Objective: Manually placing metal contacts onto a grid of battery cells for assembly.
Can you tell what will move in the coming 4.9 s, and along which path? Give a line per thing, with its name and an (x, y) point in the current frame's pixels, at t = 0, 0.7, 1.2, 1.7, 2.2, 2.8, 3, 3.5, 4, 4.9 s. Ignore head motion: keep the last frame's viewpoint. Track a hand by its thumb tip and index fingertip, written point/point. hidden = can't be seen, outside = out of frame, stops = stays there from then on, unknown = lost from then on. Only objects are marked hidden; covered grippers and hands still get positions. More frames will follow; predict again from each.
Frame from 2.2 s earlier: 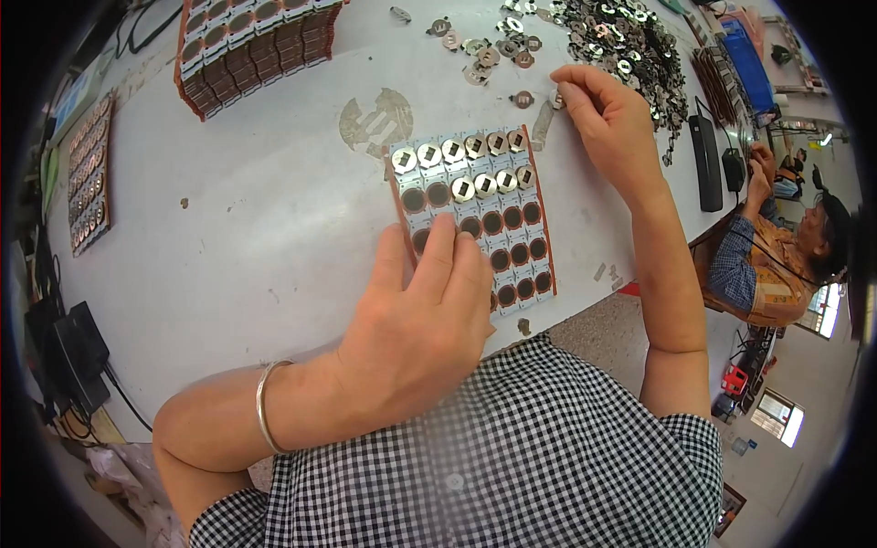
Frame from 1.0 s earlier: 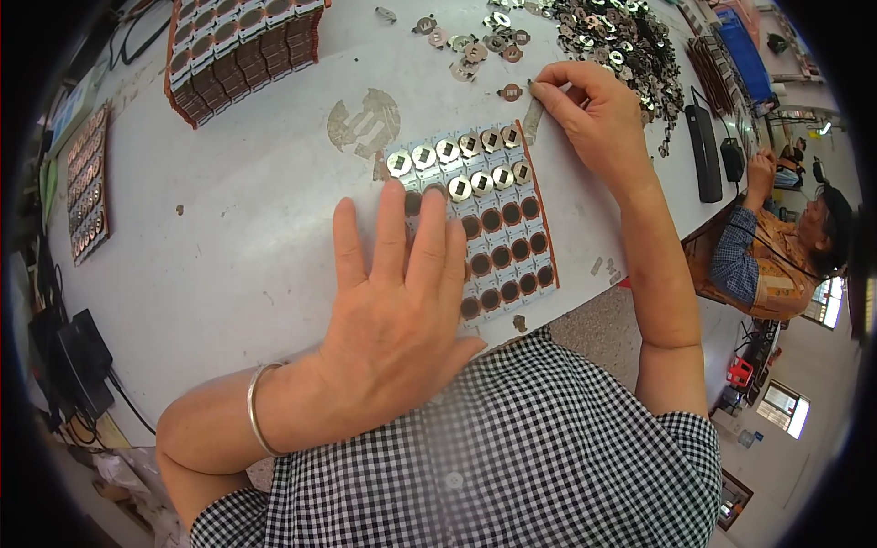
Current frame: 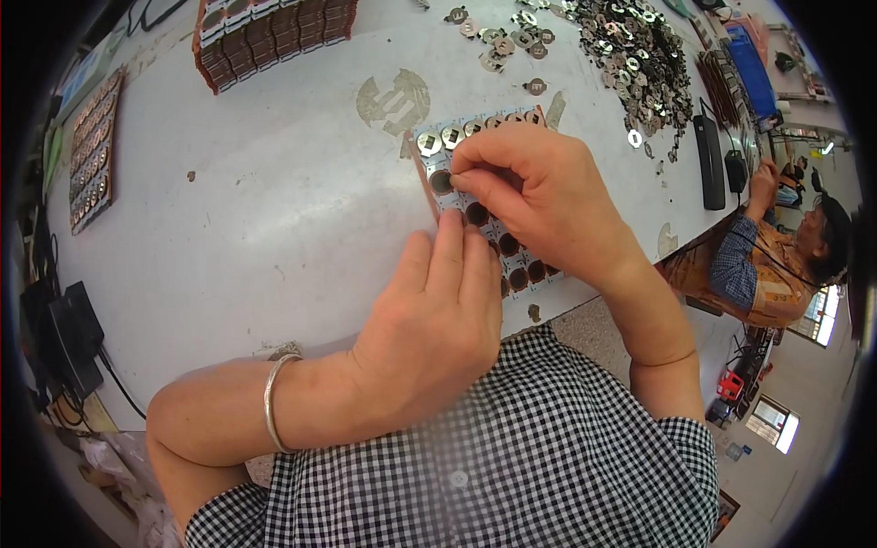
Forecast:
round metal contact: (455, 181) (467, 176) (432, 195) stops
round metal contact: (536, 86) (536, 86) (536, 86) (469, 140) (449, 179) (450, 178) (450, 178) (409, 198) stops
left hand: (468, 320)/(477, 254) (465, 322)/(480, 251) (467, 318)/(482, 254) (469, 315)/(480, 253) (467, 315)/(483, 249) (471, 316)/(484, 247) (470, 317)/(484, 249) (429, 315)/(441, 249) (460, 333)/(489, 258) (464, 334)/(496, 254)
right hand: (467, 175)/(464, 161) (472, 190)/(471, 163) (543, 88)/(542, 67) (481, 150)/(468, 131) (459, 178)/(456, 169) (463, 188)/(457, 162) (457, 192)/(454, 166) (489, 50)/(493, 10) (565, 83)/(557, 63) (556, 103)/(554, 93)

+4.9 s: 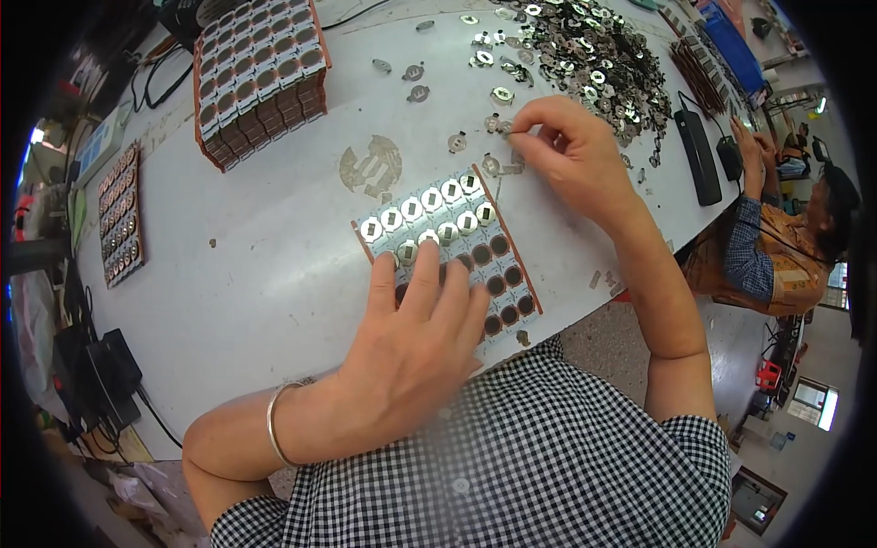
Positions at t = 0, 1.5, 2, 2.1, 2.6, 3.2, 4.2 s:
round metal contact: (507, 130) (496, 246) stops
round metal contact: (491, 166) (491, 166) (491, 166) (491, 166) (495, 166) (486, 250) (481, 254)
right hand: (520, 137)/(518, 127) (509, 247)/(501, 230) (508, 255)/(501, 228) (514, 249)/(505, 219) (507, 167)/(498, 152) (494, 249)/(488, 235) (493, 265)/(485, 239)

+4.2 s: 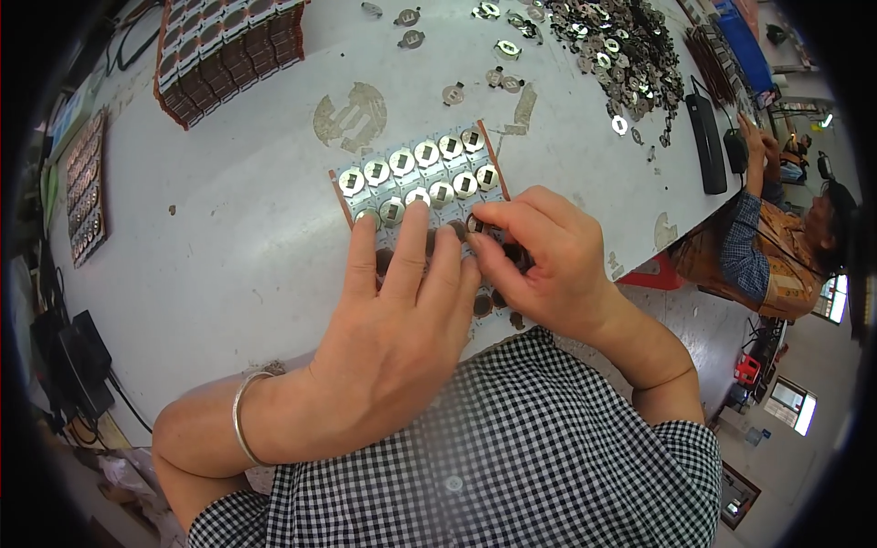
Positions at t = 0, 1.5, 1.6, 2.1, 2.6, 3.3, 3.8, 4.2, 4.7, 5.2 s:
round metal contact: (474, 223) hidden hidden hidden hidden (479, 203) stops
round metal contact: (511, 84) (465, 217) (457, 226) (451, 229) (452, 232) (456, 207) stops
round metal contact: (495, 78) (495, 78) (495, 78) (495, 78) (495, 78) (505, 74) (427, 240) (423, 243) (433, 240) (431, 241)
left hand: (442, 334)/(460, 263) (447, 336)/(455, 278) (448, 336)/(453, 280) (447, 339)/(453, 281) (444, 336)/(451, 277) (447, 335)/(453, 283) (443, 338)/(453, 294) (441, 342)/(453, 297) (419, 352)/(410, 259) (420, 318)/(375, 162)
right hand: (486, 237)/(480, 207) (472, 222)/(463, 208) (468, 225)/(461, 214) (461, 234)/(456, 213) (463, 243)/(459, 211) (508, 81)/(501, 63) (443, 231)/(431, 216) (435, 231)/(427, 212) (443, 251)/(444, 218) (445, 253)/(443, 227)

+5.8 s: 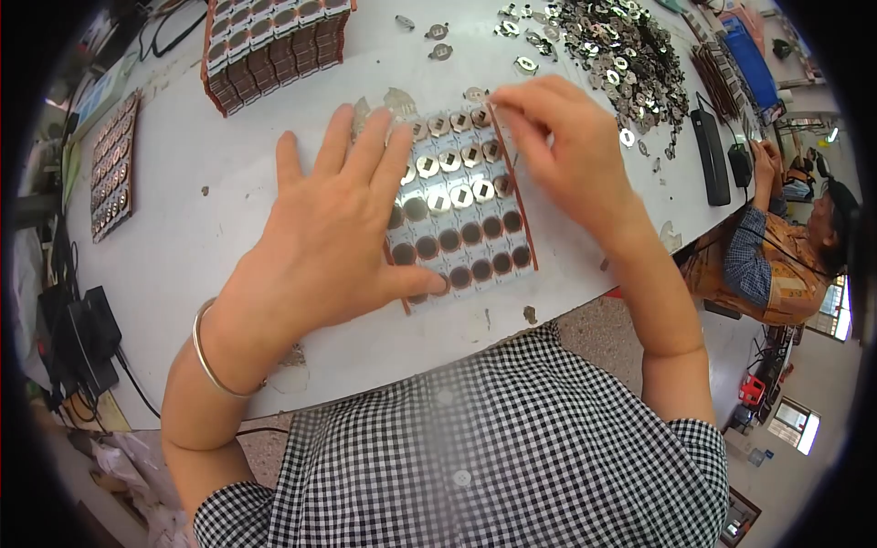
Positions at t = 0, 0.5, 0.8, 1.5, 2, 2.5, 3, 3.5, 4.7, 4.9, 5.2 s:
circuit board panel with round pads: (451, 199) (466, 208) (464, 188) stops
round metal contact: (476, 95) (477, 90) (471, 93) (441, 193) (440, 196) (435, 196) (439, 196) (398, 189) stops
round metal contact: (440, 52) (440, 52) (440, 52) (440, 52) (440, 52) (440, 52) (440, 52) (445, 52) (410, 175) (403, 204) (403, 201)
left hand: (417, 280)/(393, 131) (433, 287)/(416, 135) (439, 281)/(418, 125) (450, 251)/(419, 121) (457, 245)/(422, 120) (456, 241)/(421, 119) (455, 241)/(420, 119) (459, 249)/(423, 120) (420, 230)/(411, 108) (423, 238)/(410, 109) (424, 238)/(411, 108)
right hand: (498, 124)/(487, 105) (485, 85)/(473, 72) (495, 99)/(470, 84) (471, 188)/(451, 183) (460, 190)/(449, 182) (456, 194)/(437, 177) (450, 206)/(439, 170) (454, 50)/(456, 26) (421, 201)/(401, 185) (422, 207)/(402, 183) (423, 205)/(406, 181)

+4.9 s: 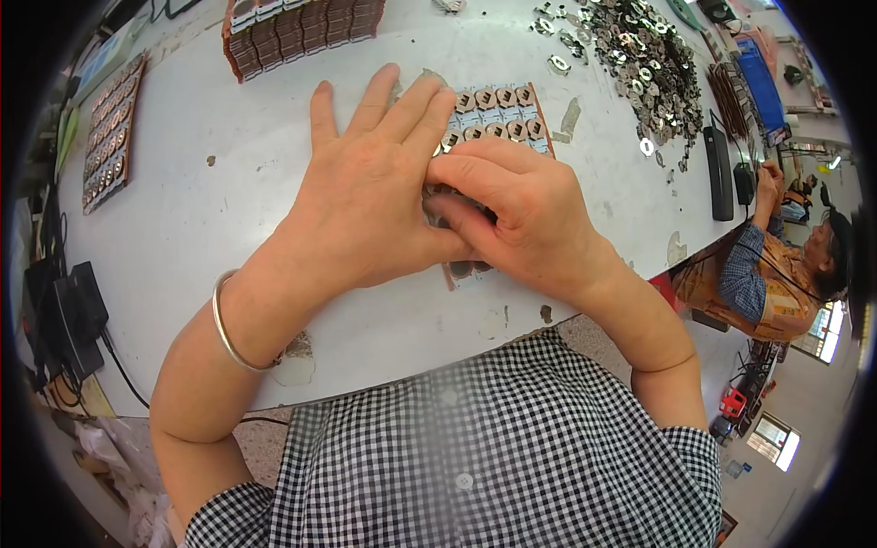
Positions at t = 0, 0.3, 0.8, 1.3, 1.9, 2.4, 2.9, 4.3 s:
circuit board panel with round pads: (495, 181) (495, 181) (495, 181) (495, 181) (466, 168) (462, 167) (461, 172) (459, 163)
round metal contact: (434, 190) (434, 187) (406, 177) (406, 177) (406, 177) (406, 177) (406, 177) hidden
round metal contact: (444, 2) (444, 2) (444, 2) (456, 25) (539, 102) (561, 136) (538, 187) (523, 193)
left hand: (441, 228)/(444, 94) (442, 228)/(443, 93) (424, 242)/(416, 93) (461, 227)/(438, 87) (466, 230)/(430, 86) (437, 232)/(411, 51) (388, 236)/(379, 59) (459, 198)/(457, 102)
right hand: (448, 195)/(431, 169) (447, 194)/(435, 167) (465, 38)/(464, 19) (462, 28)/(463, 21) (540, 109)/(528, 93) (578, 139)/(583, 130) (544, 192)/(538, 176) (520, 205)/(518, 173)

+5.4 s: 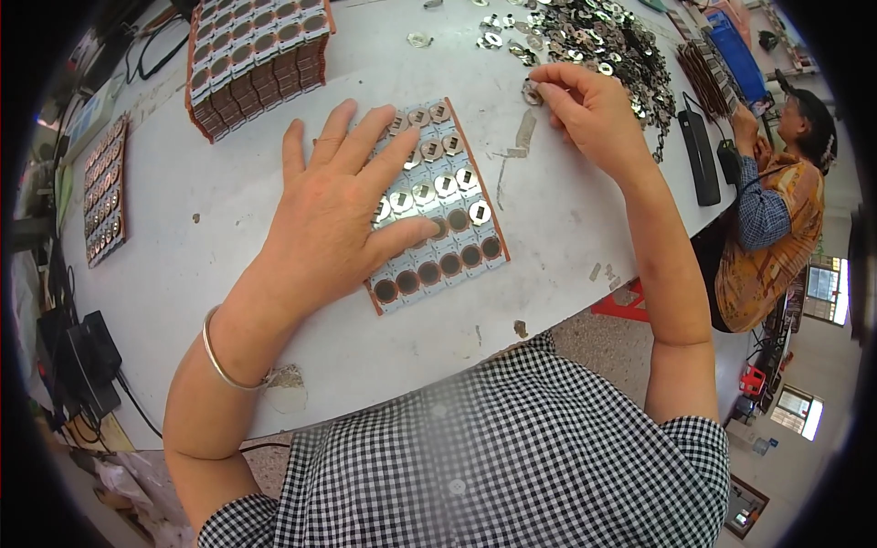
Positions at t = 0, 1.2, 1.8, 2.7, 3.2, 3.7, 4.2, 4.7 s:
round metal contact: (532, 92) (523, 182) (462, 214) (456, 219) (465, 218) (465, 218) hidden hidden
round metal contact: hidden (531, 90) (531, 90) (531, 90) (524, 83) (561, 131) (441, 231) (440, 225)
left hand: (423, 226)/(406, 136) (414, 214)/(408, 132) (415, 205)/(408, 130) (414, 205)/(407, 131) (413, 210)/(405, 134) (414, 207)/(408, 132) (407, 198)/(407, 130) (412, 195)/(409, 128)
right hand: (545, 85)/(531, 78) (519, 190)/(515, 177) (468, 212)/(459, 198) (467, 227)/(451, 203) (532, 90)/(520, 77) (571, 134)/(558, 120) (455, 232)/(449, 222) (458, 215)/(447, 198)

